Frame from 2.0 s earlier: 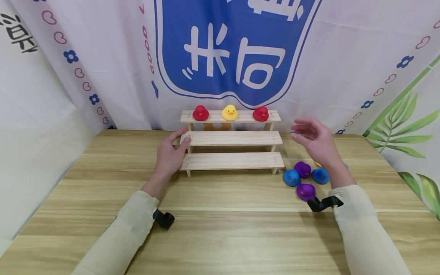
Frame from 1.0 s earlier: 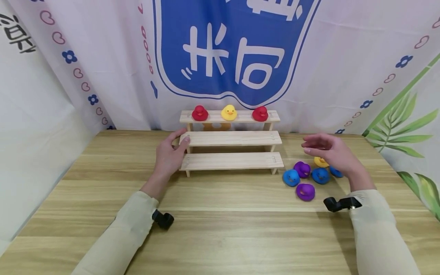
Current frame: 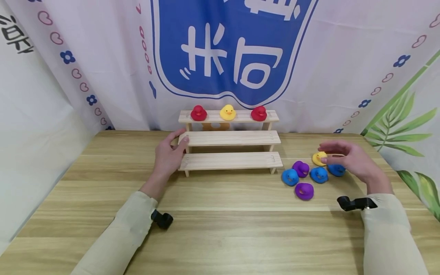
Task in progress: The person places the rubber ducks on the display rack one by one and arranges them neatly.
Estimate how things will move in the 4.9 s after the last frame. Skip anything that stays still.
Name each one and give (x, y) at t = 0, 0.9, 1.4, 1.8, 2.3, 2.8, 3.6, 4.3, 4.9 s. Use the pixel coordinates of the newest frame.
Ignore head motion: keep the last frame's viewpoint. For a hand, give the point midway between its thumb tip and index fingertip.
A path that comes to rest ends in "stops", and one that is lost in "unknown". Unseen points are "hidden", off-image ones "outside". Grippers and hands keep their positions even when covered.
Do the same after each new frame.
yellow rubber duck: (320, 159) (319, 159) (317, 154) (309, 147) (297, 146) (287, 146) (281, 141) (246, 138) (212, 139)
right hand: (313, 151) (308, 156) (306, 151) (298, 146) (287, 144) (276, 146) (269, 141) (237, 138) (205, 138)

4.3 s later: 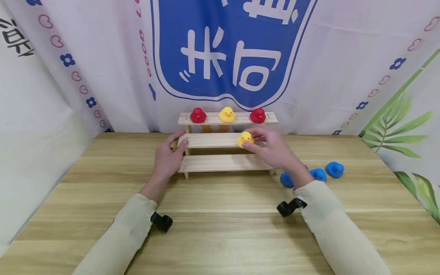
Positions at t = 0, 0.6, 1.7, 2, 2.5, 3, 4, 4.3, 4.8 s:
yellow rubber duck: (245, 140) (212, 140) (198, 139) stops
right hand: (236, 140) (204, 140) (192, 138) (193, 137) (199, 138) (219, 135) (282, 139) (300, 145) (319, 156)

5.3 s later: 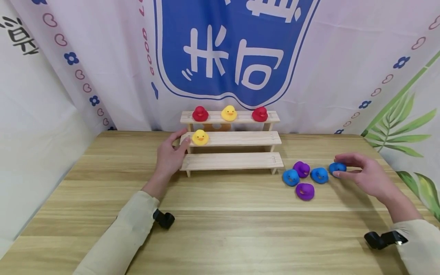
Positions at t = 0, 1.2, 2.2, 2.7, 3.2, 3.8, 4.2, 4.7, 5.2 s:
blue rubber duck: (337, 169) (337, 167) (315, 150) (298, 146) (282, 146) (264, 147) (254, 145) (242, 140) (235, 139)
right hand: (326, 164) (325, 164) (304, 148) (288, 144) (273, 144) (255, 146) (246, 143) (234, 140) (226, 139)

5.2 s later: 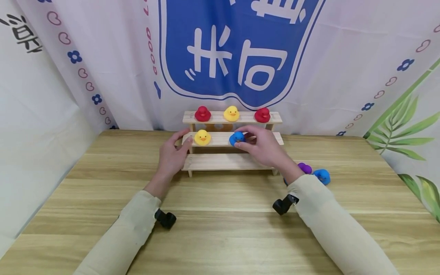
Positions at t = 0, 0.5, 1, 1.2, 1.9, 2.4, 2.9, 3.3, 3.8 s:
right hand: (228, 139) (229, 140) (235, 141) (240, 143) (258, 149) (273, 156) (285, 161) (292, 161) (298, 162)

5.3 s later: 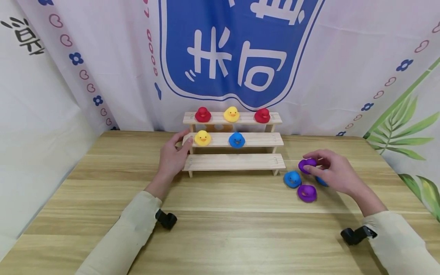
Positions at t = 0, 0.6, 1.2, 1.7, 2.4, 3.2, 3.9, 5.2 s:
purple rubber duck: (307, 166) (300, 157) (289, 149) (276, 142) (273, 141) (269, 139) stops
right hand: (297, 162) (289, 155) (278, 149) (267, 143) (264, 141) (261, 139) (263, 139) (311, 162)

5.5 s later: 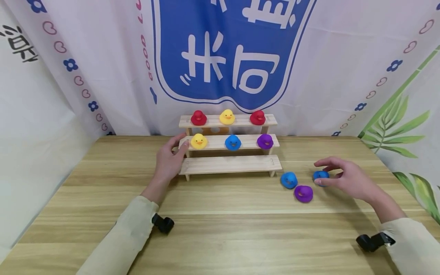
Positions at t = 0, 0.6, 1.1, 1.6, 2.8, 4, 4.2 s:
blue rubber duck: (321, 177) (320, 177) (321, 177) (319, 174) (290, 162) (252, 162) (245, 163)
right hand: (308, 171) (310, 177) (308, 177) (308, 172) (282, 161) (244, 162) (238, 163)

